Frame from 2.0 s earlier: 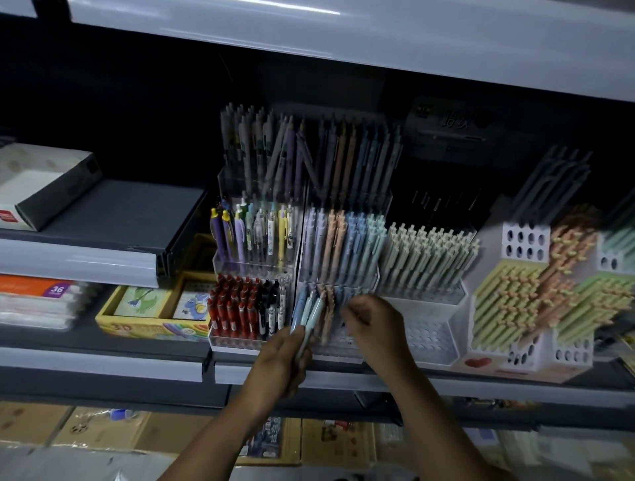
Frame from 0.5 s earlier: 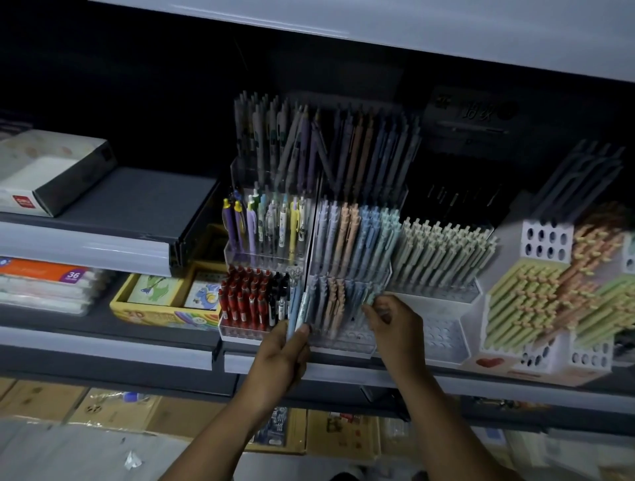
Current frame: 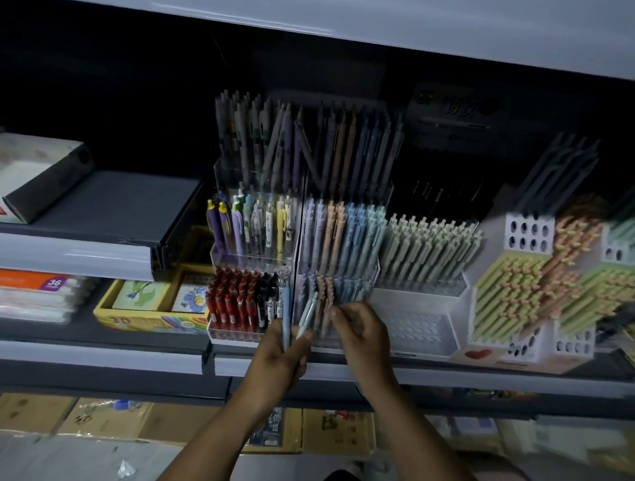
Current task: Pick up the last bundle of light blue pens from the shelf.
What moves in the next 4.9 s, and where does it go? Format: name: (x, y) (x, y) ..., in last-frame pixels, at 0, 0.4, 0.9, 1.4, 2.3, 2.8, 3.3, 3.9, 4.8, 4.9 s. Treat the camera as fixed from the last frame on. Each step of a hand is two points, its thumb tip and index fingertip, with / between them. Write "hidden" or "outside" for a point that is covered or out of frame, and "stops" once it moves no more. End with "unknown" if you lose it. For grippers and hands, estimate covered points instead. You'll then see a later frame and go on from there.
mint green pen: (307, 314) (335, 318) (373, 301) (363, 308) hidden hidden hidden hidden hidden hidden
light blue pen: (287, 317) (305, 313) (301, 310) (307, 317) (340, 309) (353, 297) (346, 309) hidden hidden hidden
left hand: (310, 330)/(301, 343) (315, 325)/(319, 354) (300, 324)/(301, 350) (305, 333)/(315, 338) (330, 337)/(337, 331) (314, 343)/(318, 346) (307, 348)/(311, 353) (292, 326)/(299, 327) unknown
right hand: (332, 311)/(334, 314) (339, 305)/(338, 318) (381, 289)/(385, 297) (359, 305)/(369, 313) (354, 283)/(351, 287) (364, 278)/(365, 275) (350, 297)/(351, 293) (348, 293)/(347, 279) unknown

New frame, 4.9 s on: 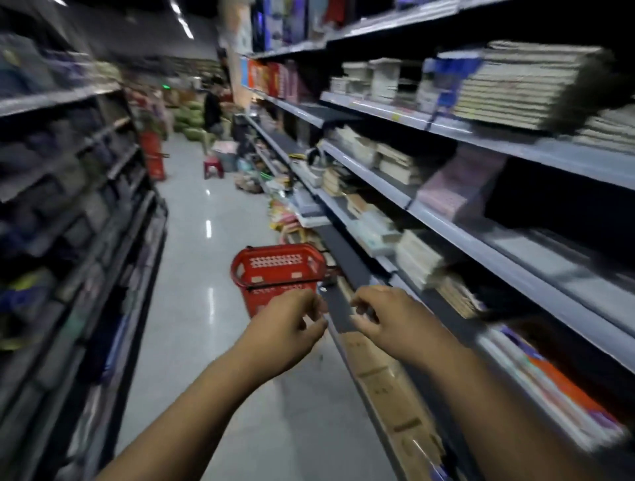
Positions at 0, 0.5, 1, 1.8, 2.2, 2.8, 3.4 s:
left hand: (327, 319)/(324, 318) (194, 183)/(193, 180) (152, 119)/(152, 118) (188, 83)/(189, 84) (220, 85)/(220, 84) (282, 93)/(284, 93) (313, 108)/(318, 106)
right hand: (350, 315)/(353, 308) (209, 175)/(209, 171) (164, 119)/(165, 117) (193, 82)/(195, 82) (225, 87)/(226, 85) (286, 95)/(288, 94) (319, 107)/(320, 108)

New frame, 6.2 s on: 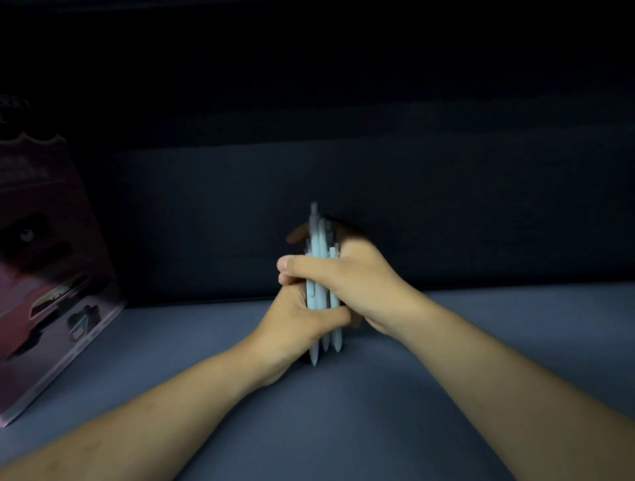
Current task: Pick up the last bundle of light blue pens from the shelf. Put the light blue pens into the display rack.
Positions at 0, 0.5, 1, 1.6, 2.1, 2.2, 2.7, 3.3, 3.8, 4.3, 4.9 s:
bundle of light blue pens: (322, 283) (330, 279) (332, 277) (491, 319) hidden hidden hidden hidden hidden hidden hidden
right hand: (281, 264)/(291, 243) (304, 245)/(314, 265) (303, 257)/(314, 257) outside unknown

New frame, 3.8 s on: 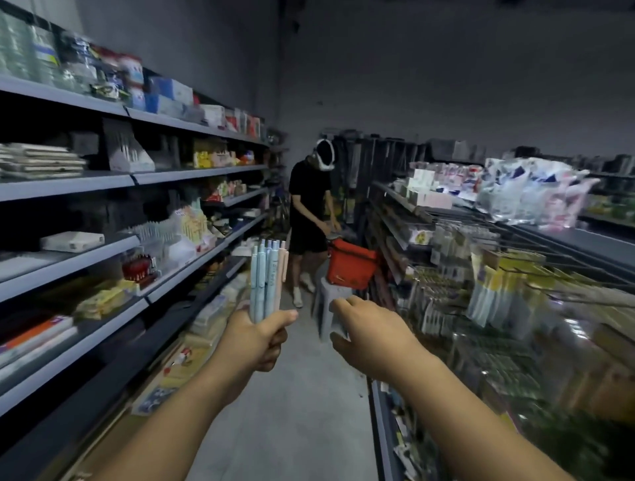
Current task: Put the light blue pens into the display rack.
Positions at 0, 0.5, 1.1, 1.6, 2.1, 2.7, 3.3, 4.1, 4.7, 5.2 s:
bundle of light blue pens: (265, 285) (266, 218) (253, 206) (205, 208) (181, 215) (174, 233) (159, 251) stops
peach pen: (283, 273) (274, 213) (258, 203) (209, 205) (183, 212) (174, 231) (169, 242) (163, 253) (161, 256) hidden
left hand: (293, 311)/(283, 312) (280, 230)/(272, 233) (263, 214)/(257, 216) (216, 215)/(211, 216) (190, 220)/(194, 221) (181, 234)/(186, 237) (169, 252)/(172, 253) (168, 253)/(172, 254) (171, 250)/(176, 254) (172, 248)/(179, 253)
right hand: (329, 329)/(333, 306) (305, 242)/(309, 236) (270, 217)/(269, 213) (222, 214)/(220, 211) (188, 218)/(184, 218) (174, 232)/(177, 233) (169, 241)/(170, 242) (165, 256)/(169, 256) (165, 259)/(164, 262) (168, 246)/(171, 247)

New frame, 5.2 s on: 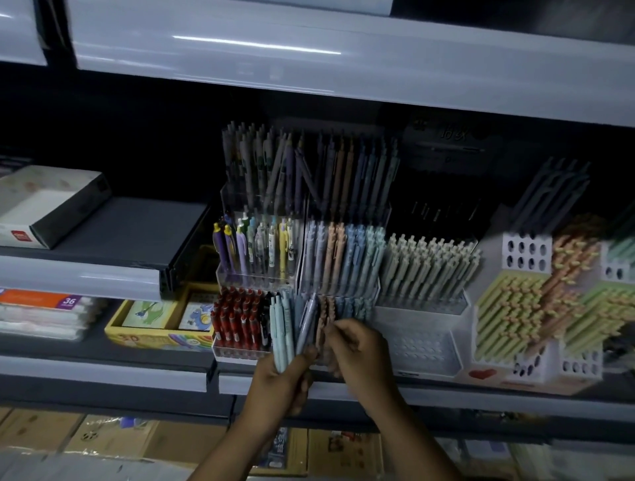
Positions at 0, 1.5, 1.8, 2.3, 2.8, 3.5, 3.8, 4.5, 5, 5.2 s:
bundle of light blue pens: (282, 334) (236, 335) (227, 339) (240, 341) (248, 340) (274, 341) (293, 338) (280, 335) stops
pale lavender pen: (307, 323) (301, 338) (306, 328) (314, 323) (312, 330) hidden hidden hidden hidden hidden
light blue pen: hidden hidden hidden hidden hidden (301, 327) (328, 328) (347, 312) (344, 318) (344, 323)
left hand: (313, 349)/(302, 385) (267, 346)/(281, 351) (256, 348)/(271, 354) (263, 355)/(275, 375) (270, 352)/(280, 376) (299, 353)/(307, 381) (314, 356)/(318, 380) (298, 351)/(302, 364) (298, 351)/(304, 361) (301, 352)/(307, 360)
right hand: (328, 327)/(324, 341) (329, 311)/(320, 315) (338, 298)/(332, 301) (320, 306)/(322, 302) (311, 316)/(314, 318) (317, 305)/(319, 303) (342, 306)/(340, 307) (355, 298)/(355, 291) (350, 306)/(349, 299) (347, 310)/(348, 303)

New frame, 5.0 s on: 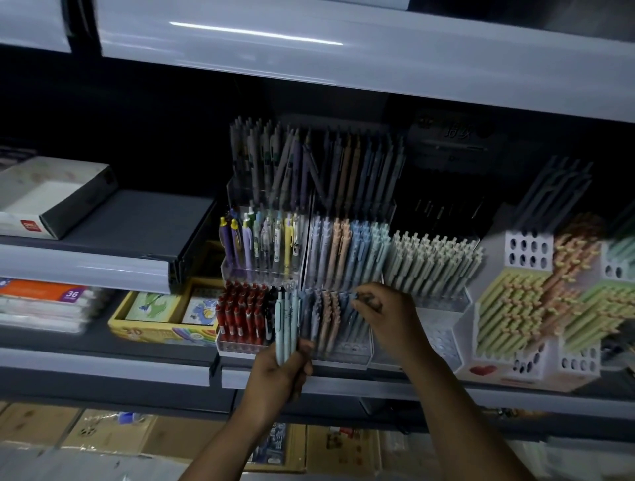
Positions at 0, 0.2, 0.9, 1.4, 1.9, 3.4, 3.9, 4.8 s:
bundle of light blue pens: (287, 328) (290, 331) (294, 330) (300, 329) (288, 328) (305, 332) (310, 331) (281, 325)
light blue pen: hidden hidden (316, 320) (328, 321) (359, 315) hidden hidden hidden
light blue pen: hidden hidden hidden hidden (300, 319) (324, 326) (331, 324) (358, 307)
left hand: (303, 345)/(309, 354) (307, 346)/(312, 354) (310, 340)/(309, 379) (319, 342)/(323, 371) (305, 340)/(305, 365) (323, 347)/(319, 376) (325, 345)/(311, 368) (295, 338)/(289, 360)
right hand: (354, 301)/(353, 295) (351, 305)/(352, 299) (336, 304)/(338, 298) (338, 304)/(334, 309) (371, 302)/(372, 298) (327, 310)/(327, 304) (335, 309)/(335, 307) (380, 285)/(383, 276)

